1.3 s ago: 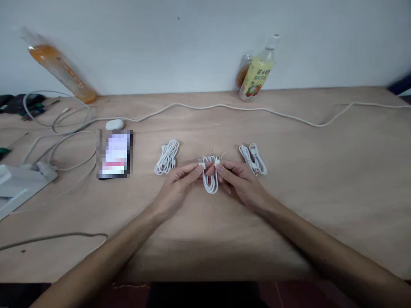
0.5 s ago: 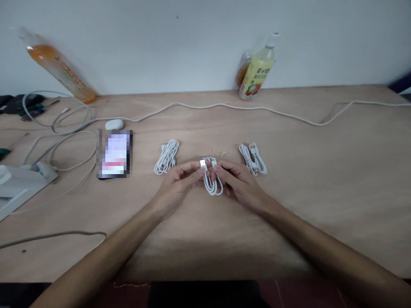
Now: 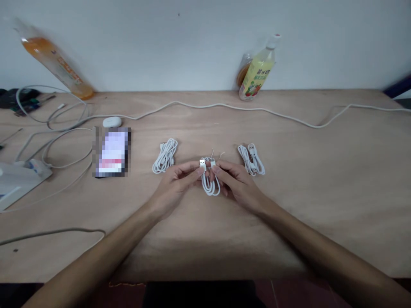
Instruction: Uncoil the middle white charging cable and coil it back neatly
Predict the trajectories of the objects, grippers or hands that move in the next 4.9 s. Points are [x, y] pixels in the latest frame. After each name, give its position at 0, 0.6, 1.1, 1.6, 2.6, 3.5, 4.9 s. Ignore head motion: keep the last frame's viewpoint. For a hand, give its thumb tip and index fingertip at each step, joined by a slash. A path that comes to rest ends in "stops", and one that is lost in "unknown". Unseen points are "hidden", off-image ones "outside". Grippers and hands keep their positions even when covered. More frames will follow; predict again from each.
white charging cable: [210, 177] [209, 176] [210, 176] [209, 175] [204, 166] [209, 168] [211, 178]
left hand: [211, 168]/[216, 169] [211, 166]/[217, 168] [210, 167]/[217, 164] [212, 168]/[217, 168] [191, 156]/[192, 163] [206, 173]/[185, 165] [210, 169]/[218, 149]
right hand: [209, 165]/[211, 183] [210, 165]/[211, 181] [212, 164]/[212, 181] [212, 164]/[212, 181] [214, 161]/[215, 167] [218, 168]/[215, 153] [213, 166]/[211, 183]

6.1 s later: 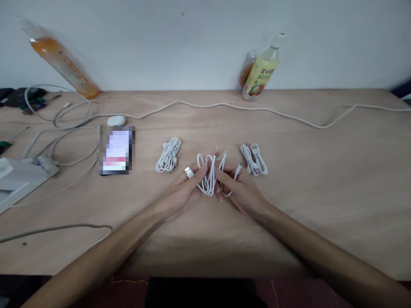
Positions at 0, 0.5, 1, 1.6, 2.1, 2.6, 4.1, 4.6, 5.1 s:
white charging cable: [211, 175] [211, 170] [209, 168] [210, 168] [214, 171] [212, 167] [211, 166] [213, 168] [206, 162]
left hand: [213, 163]/[227, 158] [199, 156]/[213, 159] [217, 173]/[218, 158] [218, 173]/[219, 163] [223, 176]/[223, 178] [212, 165]/[211, 169] [209, 162]/[212, 178] [211, 164]/[211, 179] [197, 155]/[189, 175]
right hand: [209, 169]/[207, 182] [216, 159]/[212, 170] [222, 154]/[208, 163] [209, 167]/[205, 158] [207, 170]/[209, 166] [210, 165]/[215, 167] [211, 172]/[210, 179] [223, 188]/[231, 211] [201, 207]/[205, 215]

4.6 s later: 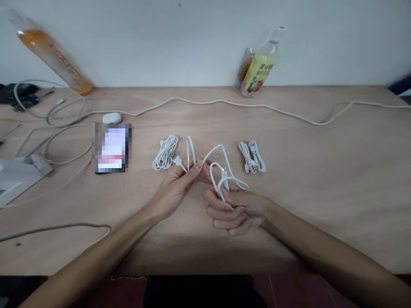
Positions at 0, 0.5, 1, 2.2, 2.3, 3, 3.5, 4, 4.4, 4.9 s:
white charging cable: [211, 166] [203, 160] [197, 163] [203, 164] [204, 166] [195, 167] [196, 165] [200, 162] stops
left hand: [208, 162]/[209, 177] [195, 153]/[186, 173] [195, 156]/[195, 173] [200, 159]/[199, 166] [200, 159]/[196, 166] [202, 156]/[203, 165] [208, 162]/[207, 173] [201, 156]/[203, 168] [207, 160]/[208, 175] [199, 153]/[199, 169]
right hand: [220, 186]/[229, 209] [199, 205]/[203, 213] [205, 186]/[205, 182] [208, 176]/[215, 173] [207, 176]/[215, 174] [214, 180]/[200, 178] [201, 184]/[196, 185] [217, 171]/[207, 171] [215, 167]/[209, 159] [229, 161]/[222, 164]

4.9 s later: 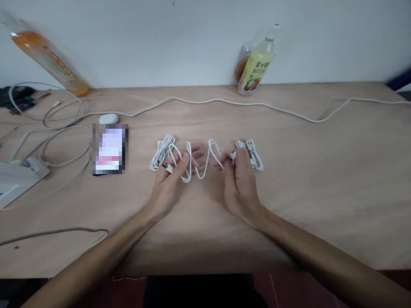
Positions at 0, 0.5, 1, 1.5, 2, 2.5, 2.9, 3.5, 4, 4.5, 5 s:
white charging cable: [200, 161] [204, 166] [201, 164] [200, 169] [205, 168] [207, 171] [204, 171] [201, 170] [201, 170] [199, 169] [199, 168]
left hand: [196, 153]/[196, 169] [194, 155]/[197, 157] [193, 153]/[192, 157] [197, 158]/[193, 158] [197, 161]/[211, 155] [198, 157]/[214, 150] [213, 168]/[221, 165] [200, 171]/[217, 154] [194, 175]/[216, 151] [187, 169]/[209, 157] [193, 172]/[212, 158]
right hand: [226, 160]/[220, 163] [224, 158]/[222, 161] [216, 154]/[203, 157] [208, 160]/[203, 159] [213, 153]/[212, 157] [213, 153]/[210, 160] [203, 164]/[199, 159] [210, 169]/[198, 154] [212, 157]/[207, 158] [213, 157]/[210, 150] [214, 154]/[209, 148]

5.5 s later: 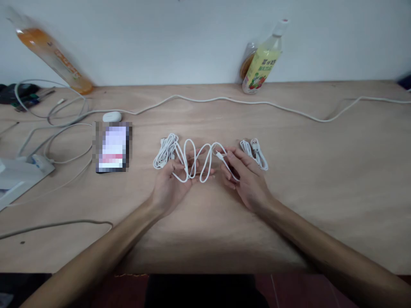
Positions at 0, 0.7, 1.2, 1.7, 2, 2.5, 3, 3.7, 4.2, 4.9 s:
white charging cable: [200, 161] [200, 164] [208, 165] [209, 164] [207, 165] [208, 169] [212, 182] [212, 188] [215, 180] [214, 177]
left hand: [188, 163]/[204, 146] [192, 169]/[207, 154] [200, 182]/[222, 156] [203, 155]/[216, 155] [217, 172]/[211, 161] [205, 155]/[213, 162] [203, 156]/[218, 154] [202, 154]/[202, 171] [218, 177]/[210, 162] [208, 164]/[207, 158]
right hand: [220, 150]/[217, 156] [217, 156]/[224, 183] [233, 144]/[218, 158] [230, 144]/[214, 148] [227, 146]/[207, 151] [223, 148]/[207, 155] [202, 170]/[203, 172] [206, 184]/[203, 179] [213, 175]/[205, 168] [212, 165]/[209, 166]

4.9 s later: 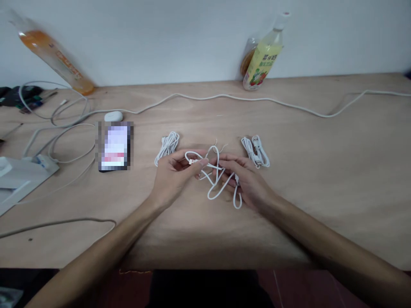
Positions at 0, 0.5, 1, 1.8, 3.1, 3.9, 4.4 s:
left hand: [209, 161]/[207, 155] [209, 160]/[203, 158] [215, 167]/[212, 167] [210, 161]/[208, 158] [195, 158]/[204, 148] [198, 159]/[209, 148] [198, 164]/[215, 149]
right hand: [213, 162]/[210, 164] [208, 161]/[209, 166] [207, 164]/[214, 172] [208, 162]/[213, 182] [207, 163]/[210, 176] [215, 155]/[216, 175] [232, 142]/[227, 141]

